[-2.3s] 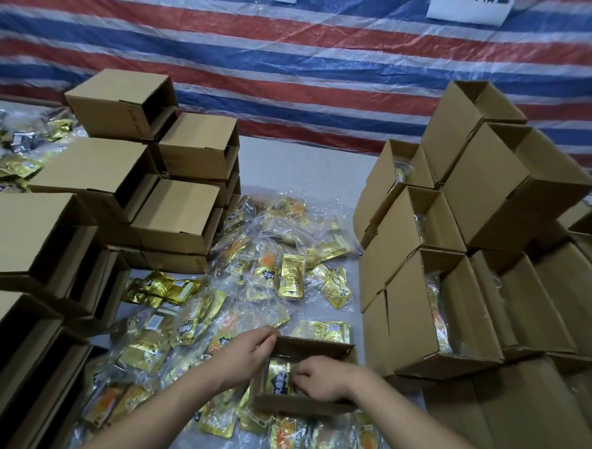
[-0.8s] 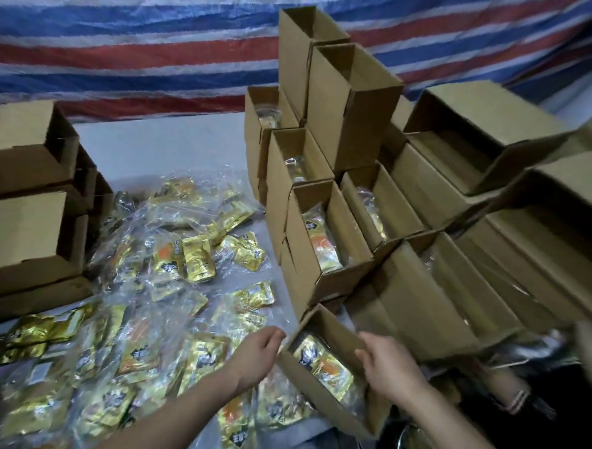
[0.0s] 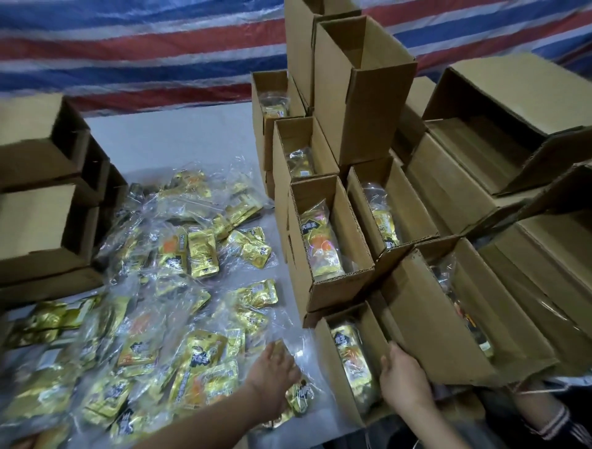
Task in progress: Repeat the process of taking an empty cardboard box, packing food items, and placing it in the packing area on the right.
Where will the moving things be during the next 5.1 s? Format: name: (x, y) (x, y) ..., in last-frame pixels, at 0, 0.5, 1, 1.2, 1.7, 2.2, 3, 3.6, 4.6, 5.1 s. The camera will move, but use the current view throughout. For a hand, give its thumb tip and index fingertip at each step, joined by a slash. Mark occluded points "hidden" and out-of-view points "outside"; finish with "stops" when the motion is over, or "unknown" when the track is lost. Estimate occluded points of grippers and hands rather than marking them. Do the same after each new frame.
open cardboard box: (356, 366) (233, 366) stops
clear bag of gold and orange snack packets: (353, 363) (333, 331) hidden hidden hidden hidden hidden hidden hidden hidden
open cardboard box: outside outside outside outside outside outside outside outside (146, 247) (204, 354)
left hand: (290, 394)/(301, 357) (259, 359)/(262, 332) (100, 339)/(100, 325) (110, 338)/(96, 319) (66, 327)/(71, 321) (122, 322)/(96, 302) (45, 229)/(32, 218) outside (72, 215)/(95, 223) (167, 325)/(174, 326)
right hand: (385, 357)/(386, 349) (327, 349)/(323, 326) (192, 318)/(195, 306) (182, 317)/(190, 292) (187, 299)/(185, 302) (183, 290)/(181, 279) (155, 254)/(154, 261) (85, 195)/(86, 200) (162, 214)/(171, 212) (212, 325)/(231, 322)

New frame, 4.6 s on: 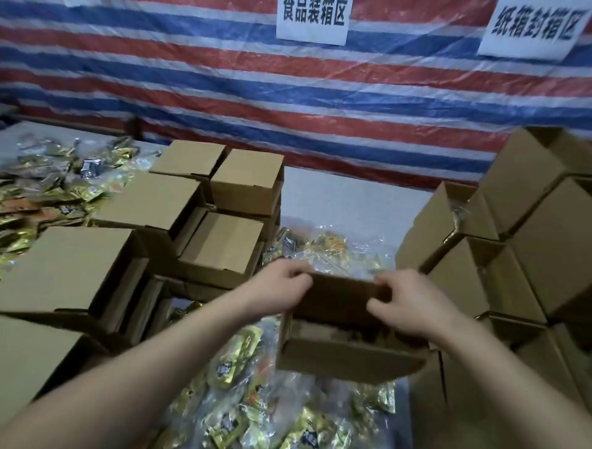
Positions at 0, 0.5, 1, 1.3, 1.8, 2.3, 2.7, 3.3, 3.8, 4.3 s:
open cardboard box: (352, 329) outside outside outside outside outside outside outside outside outside
clear bag of gold snack packets: (236, 354) (236, 354) (242, 341) (244, 340) (334, 289) (399, 346) (368, 394) outside outside outside
left hand: (308, 277)/(318, 289) (318, 399)/(322, 403) (258, 356)/(226, 326) (259, 350)/(238, 341) (358, 291)/(348, 265) (399, 307)/(385, 279) (310, 413)/(310, 396) (304, 411)/(304, 423) stops
right hand: (369, 302)/(379, 304) (359, 424)/(376, 430) (357, 393)/(359, 383) (367, 379)/(366, 377) (338, 276)/(322, 263) (407, 334)/(363, 307) (359, 430)/(344, 374) outside outside (332, 398)/(342, 424)

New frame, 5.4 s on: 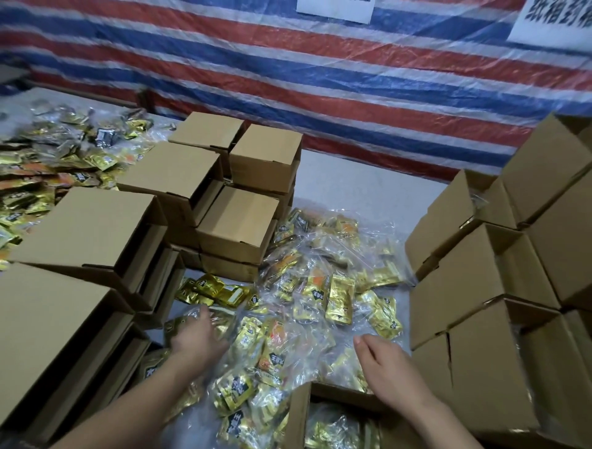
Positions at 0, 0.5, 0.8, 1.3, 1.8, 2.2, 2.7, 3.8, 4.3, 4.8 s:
open cardboard box: (347, 421) (347, 421) (347, 421) (358, 434) (347, 433) (351, 441) (351, 440) (357, 434) (391, 357) (414, 420)
clear bag of gold snack packets: (199, 329) (374, 286) (474, 300) (518, 422) (353, 426) outside (338, 445) (362, 447) (412, 365) (450, 444)
left hand: (226, 338)/(201, 300) (340, 278)/(330, 246) (404, 282)/(392, 247) (326, 384)/(326, 384) (322, 371)/(319, 390) (321, 373)/(319, 392) (320, 377)/(319, 390) (330, 374)/(329, 389) (388, 330)/(350, 293) (377, 396)/(389, 378)
right hand: (355, 336)/(368, 365) (346, 257)/(323, 257) (397, 262)/(367, 257) (426, 368)/(404, 319) (332, 432)/(319, 402) (333, 441)/(329, 447) outside/(318, 413) (368, 407)/(357, 413) (407, 344)/(400, 342) (441, 407)/(433, 417)

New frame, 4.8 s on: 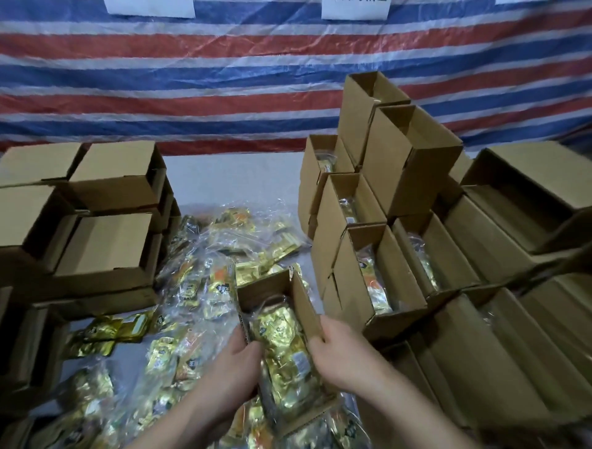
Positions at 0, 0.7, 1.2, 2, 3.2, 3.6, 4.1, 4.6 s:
open cardboard box: (289, 352) (422, 417) (429, 394) (435, 389) (434, 387) (373, 278) stops
clear bag of gold snack packets: (285, 354) (413, 418) (423, 395) (434, 390) (441, 385) (367, 269) stops
left hand: (257, 348)/(268, 330) (419, 402)/(392, 359) (420, 378)/(411, 358) (431, 363)/(433, 366) (401, 340)/(391, 326) (268, 309)/(269, 304) (151, 292)/(155, 286) outside
right hand: (310, 331)/(307, 342) (455, 403)/(469, 435) (459, 364)/(449, 359) (466, 355)/(460, 341) (434, 308)/(438, 283) (294, 281)/(297, 263) (198, 292)/(209, 290) (109, 259)/(117, 251)

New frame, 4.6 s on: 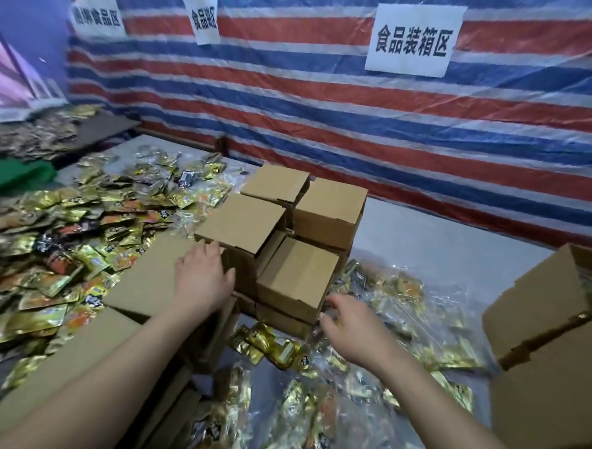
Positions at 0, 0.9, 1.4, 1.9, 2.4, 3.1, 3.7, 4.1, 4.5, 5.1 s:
open cardboard box: (330, 213) (329, 207) (378, 218) (420, 413) outside outside hidden hidden hidden outside
clear bag of gold snack packets: (400, 373) (400, 373) (400, 373) (400, 373) (400, 373) (400, 373) (403, 364) (416, 366) (470, 384) (476, 411)
left hand: (234, 265)/(213, 242) (358, 228)/(348, 202) (369, 192)/(375, 192) (402, 345)/(406, 319) outside outside (427, 389)/(394, 351) (449, 398)/(422, 359) (510, 425)/(507, 378) (513, 433)/(469, 372)
right hand: (318, 310)/(321, 300) (368, 226)/(374, 214) (412, 195)/(421, 161) (436, 373)/(441, 371) outside outside (457, 417)/(464, 443) (467, 399)/(457, 408) (482, 353)/(433, 366) (512, 378)/(469, 369)

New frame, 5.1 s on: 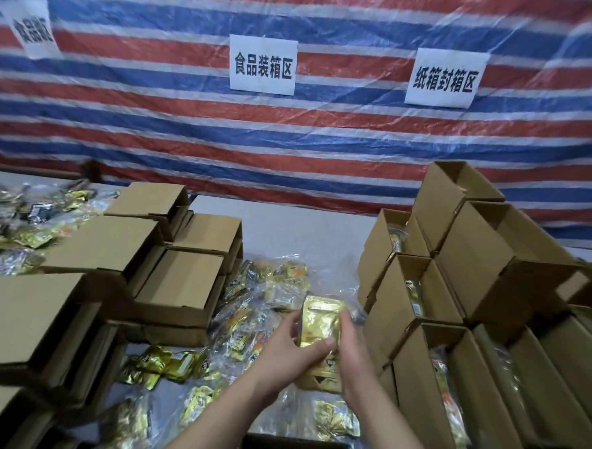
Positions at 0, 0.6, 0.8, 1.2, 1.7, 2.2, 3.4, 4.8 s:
open cardboard box: (291, 443) (291, 443) (291, 443) outside outside outside outside hidden
clear bag of gold snack packets: (322, 341) (339, 356) (349, 373) outside outside outside outside hidden
left hand: (334, 342)/(313, 313) (300, 339)/(301, 327) (261, 419)/(258, 391) outside/(255, 447) (249, 425)/(257, 426) (238, 429)/(252, 427) (259, 436)/(262, 446) (278, 346)/(264, 343)
right hand: (341, 308)/(316, 312) (333, 338)/(323, 334) (341, 367)/(338, 348) outside/(259, 429) outside outside outside (319, 355)/(327, 344)

